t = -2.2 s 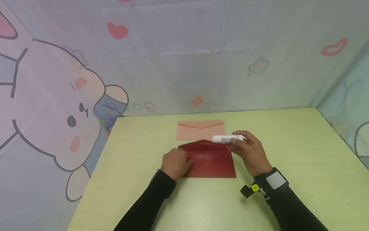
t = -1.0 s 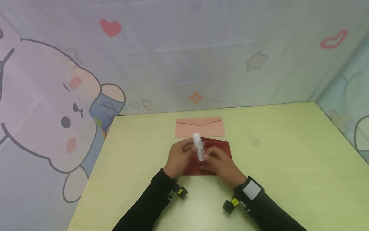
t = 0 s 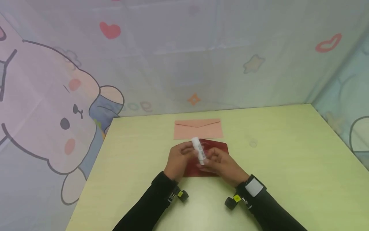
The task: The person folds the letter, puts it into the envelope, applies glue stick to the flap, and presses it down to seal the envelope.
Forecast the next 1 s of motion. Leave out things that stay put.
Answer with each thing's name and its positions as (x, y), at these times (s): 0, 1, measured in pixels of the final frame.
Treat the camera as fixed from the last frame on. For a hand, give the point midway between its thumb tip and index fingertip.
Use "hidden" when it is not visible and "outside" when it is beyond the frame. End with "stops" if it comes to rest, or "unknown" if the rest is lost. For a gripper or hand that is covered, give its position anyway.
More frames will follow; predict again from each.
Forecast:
white glue stick: (199, 151) (208, 146)
right hand: (209, 157) (215, 154)

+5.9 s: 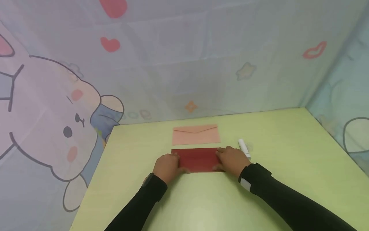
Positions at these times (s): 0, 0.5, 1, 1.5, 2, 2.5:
white glue stick: (244, 149) (241, 146) (211, 151) (200, 156) (197, 155) (200, 158)
left hand: (187, 167) (189, 155) (211, 152) (206, 152) (204, 152) (207, 153)
right hand: (217, 159) (243, 148) (217, 154) (205, 162) (231, 143) (242, 142)

